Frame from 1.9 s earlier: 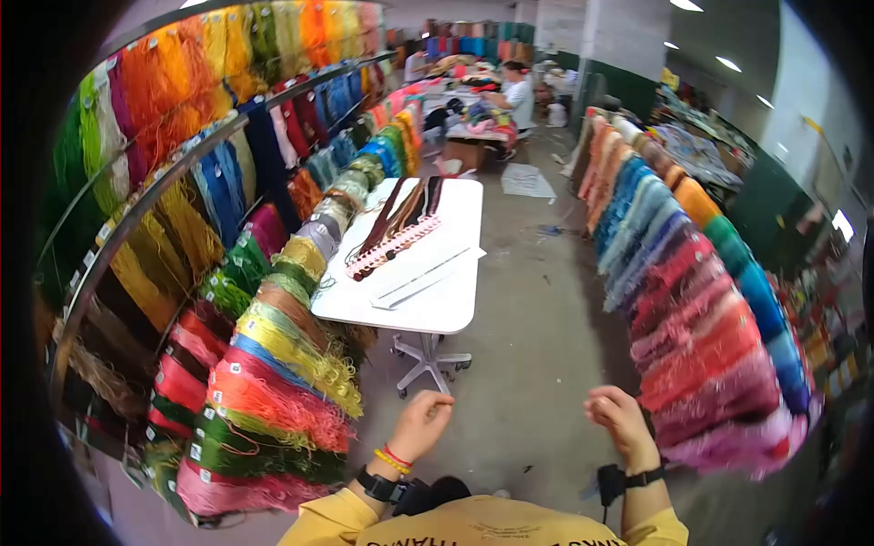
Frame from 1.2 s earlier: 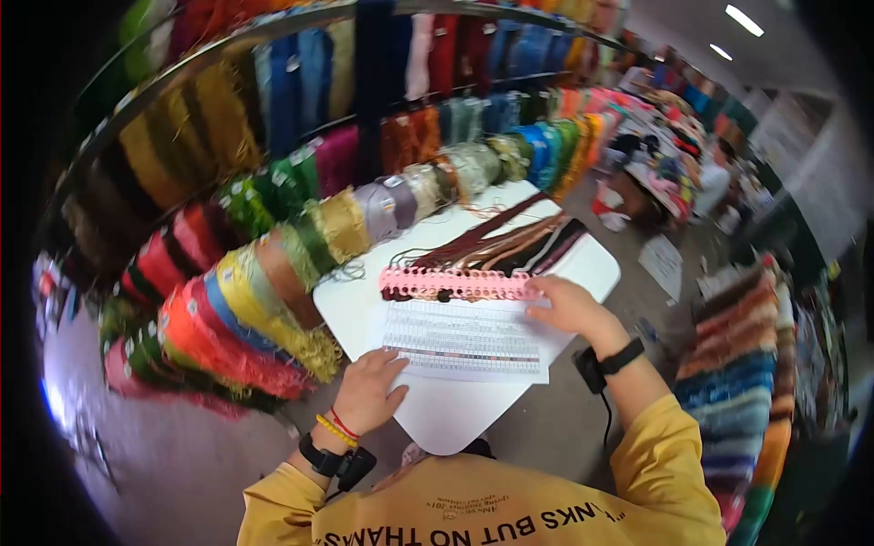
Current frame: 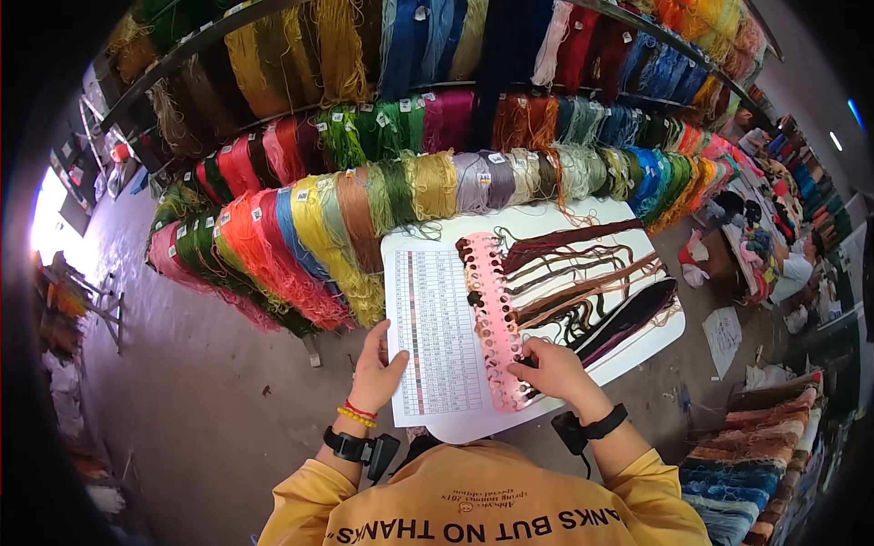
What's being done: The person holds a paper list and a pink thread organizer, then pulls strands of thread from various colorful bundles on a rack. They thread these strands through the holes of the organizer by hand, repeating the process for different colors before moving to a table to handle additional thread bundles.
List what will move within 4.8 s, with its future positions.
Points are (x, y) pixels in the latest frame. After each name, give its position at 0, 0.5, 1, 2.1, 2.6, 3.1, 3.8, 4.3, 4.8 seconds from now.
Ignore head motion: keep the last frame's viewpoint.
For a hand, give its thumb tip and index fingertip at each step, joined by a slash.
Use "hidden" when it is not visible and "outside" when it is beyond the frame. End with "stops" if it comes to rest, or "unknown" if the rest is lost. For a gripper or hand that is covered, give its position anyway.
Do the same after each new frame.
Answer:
printed paper list: (442, 332) (440, 335) (440, 330) (442, 331) (442, 331) (442, 331) (438, 338) (418, 417) outside
pink thread organizer: (493, 321) (495, 317) (496, 317) (493, 315) (494, 315) (527, 294) (507, 292) (497, 330) outside
left hand: (406, 353)/(390, 325) (401, 365)/(403, 366) (401, 370)/(405, 371) (393, 290)/(393, 268) (393, 289)/(396, 267) (394, 289)/(396, 267) (392, 316)/(389, 314) (352, 417)/(353, 408) outside
right hand: (512, 370)/(530, 357) (516, 361)/(527, 355) (519, 360)/(530, 353) (517, 361)/(531, 355) (516, 360)/(530, 357) (552, 336)/(552, 341) (531, 342)/(529, 345) (528, 380)/(529, 373) outside

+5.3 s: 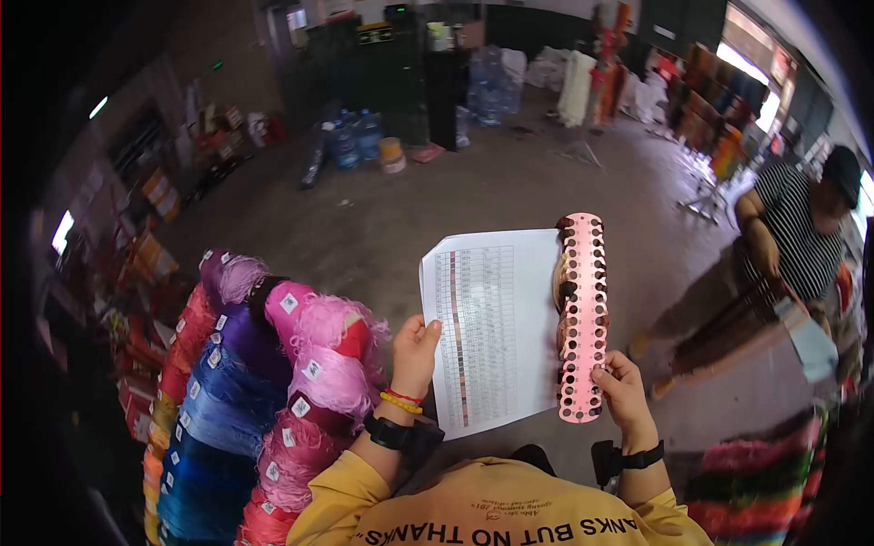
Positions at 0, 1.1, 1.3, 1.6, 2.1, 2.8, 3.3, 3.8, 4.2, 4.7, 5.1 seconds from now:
printed paper list: (492, 328) (331, 193) (301, 198) (273, 215) (300, 245) (287, 309) (289, 304) (302, 328) (310, 325) stops
pink thread organizer: (583, 317) (349, 137) (315, 140) (269, 163) (229, 231) (233, 293) stops
purple thread strand: hidden hidden hidden hidden hidden hidden hidden hidden hidden (214, 234) (212, 177)
left hand: (437, 322)/(441, 320) (308, 216)/(310, 217) (281, 218)/(283, 222) (281, 229)/(277, 234) (365, 242)/(357, 256) (315, 347)/(313, 354) (320, 325)/(316, 359) (330, 353)/(329, 373) (342, 317)/(337, 344) (361, 245)/(359, 259) (305, 204)/(301, 217)
right hand: (595, 371)/(595, 366) (386, 141)/(382, 142) (352, 137)/(348, 139) (303, 145)/(299, 148) (256, 194)/(255, 198) (249, 254)/(242, 261) (230, 235)/(226, 236) (220, 245)/(217, 244) (216, 244)/(216, 246) (208, 228)/(212, 234) (203, 128)/(208, 127)

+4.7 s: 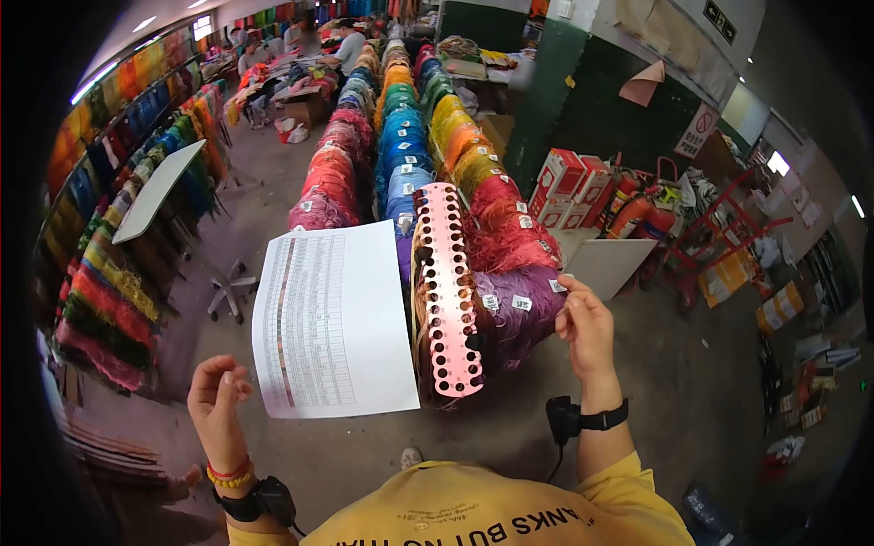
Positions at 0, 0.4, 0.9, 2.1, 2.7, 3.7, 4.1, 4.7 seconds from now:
pink thread organizer: (448, 288) (448, 288) (446, 291) (442, 284) (434, 300) (455, 292) (446, 287) (441, 288)
purple thread strand: (557, 303) (704, 351) hidden (469, 376) (485, 396) (433, 396) hidden hidden
left hand: (228, 375)/(229, 361) (426, 444)/(429, 427) (445, 390)/(450, 370) (451, 374)/(453, 371) (469, 403)/(475, 408) (347, 445)/(353, 468) (278, 463)/(277, 455) (267, 372)/(277, 371)
right hand: (572, 297)/(562, 300) (784, 349)/(783, 358) (592, 362)/(590, 348) (475, 369)/(481, 364) (484, 365)/(491, 361) (515, 347)/(516, 357) (507, 341)/(507, 351) (482, 346)/(484, 356)

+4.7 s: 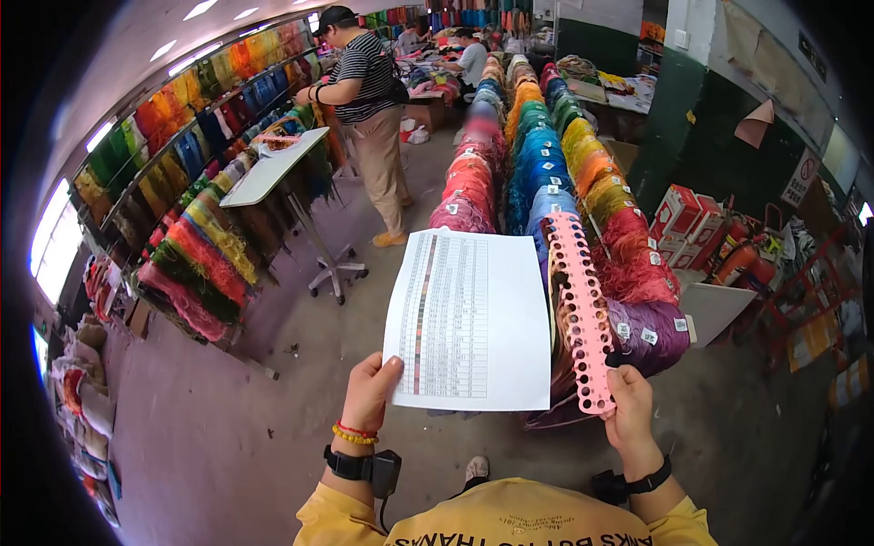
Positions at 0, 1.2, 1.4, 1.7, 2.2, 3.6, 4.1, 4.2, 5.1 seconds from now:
printed paper list: (467, 321) (471, 319) (472, 321) (464, 335) (616, 420) (726, 193) (636, 138) (621, 136) (566, 148)
pink thread organizer: (582, 310) (569, 306) (570, 307) (590, 311) (724, 385) (766, 197) (684, 123) (670, 109) (572, 107)
left hand: (396, 359)/(405, 360) (399, 337)/(411, 339) (400, 333)/(411, 337) (396, 342)/(401, 328) (629, 447)/(640, 394) (752, 215)/(749, 196) (664, 151)/(652, 145) (647, 148)/(636, 142) (617, 138)/(611, 134)
right hand: (614, 371)/(612, 381) (600, 377)/(598, 385) (600, 379)/(598, 387) (615, 390)/(613, 395) (727, 448)/(720, 447) (770, 232)/(769, 234) (696, 151)/(696, 155) (683, 137)/(681, 140) (591, 118)/(594, 119)

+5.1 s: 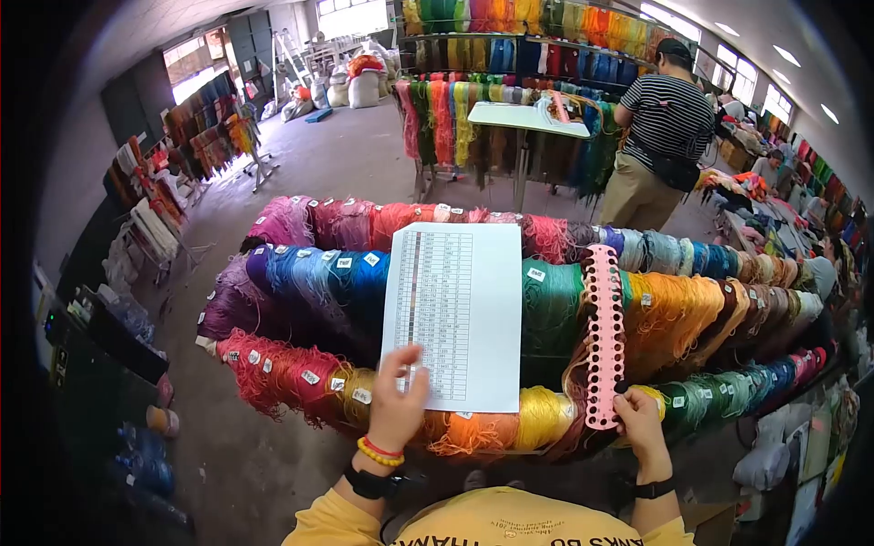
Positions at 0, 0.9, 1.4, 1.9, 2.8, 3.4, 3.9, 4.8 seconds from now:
pink thread organizer: (604, 336) (634, 322) stops
left hand: (422, 372)/(418, 350) (539, 353)/(543, 349) (736, 263)/(733, 259) (737, 294)/(739, 290) stops
right hand: (616, 397)/(617, 407) (729, 341)/(728, 343) (738, 309)/(740, 315) (734, 312)/(736, 314) (729, 319)/(732, 320) (739, 318)/(735, 321) (740, 325)/(737, 325) (742, 323)/(738, 327)

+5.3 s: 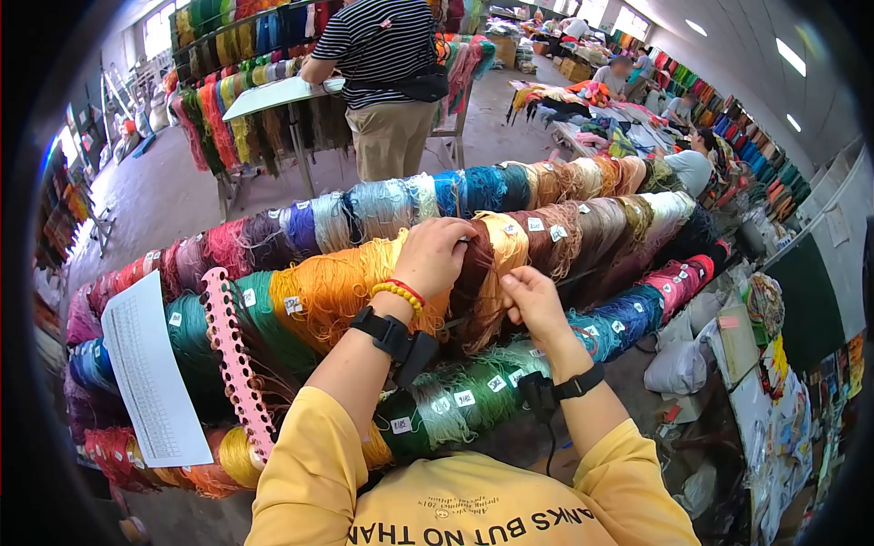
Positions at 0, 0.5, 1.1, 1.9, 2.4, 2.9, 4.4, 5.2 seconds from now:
dark reddish-brown thread strands: (489, 268) (486, 263) (615, 299) (546, 303) (571, 326) (708, 432) (108, 490) hidden
right hand: (503, 279)/(502, 285) (498, 275)/(496, 284) (723, 361)/(718, 360) (556, 301)/(551, 300) (595, 328)/(588, 341) (752, 441)/(749, 437) (117, 476)/(130, 479) (124, 502)/(138, 512)

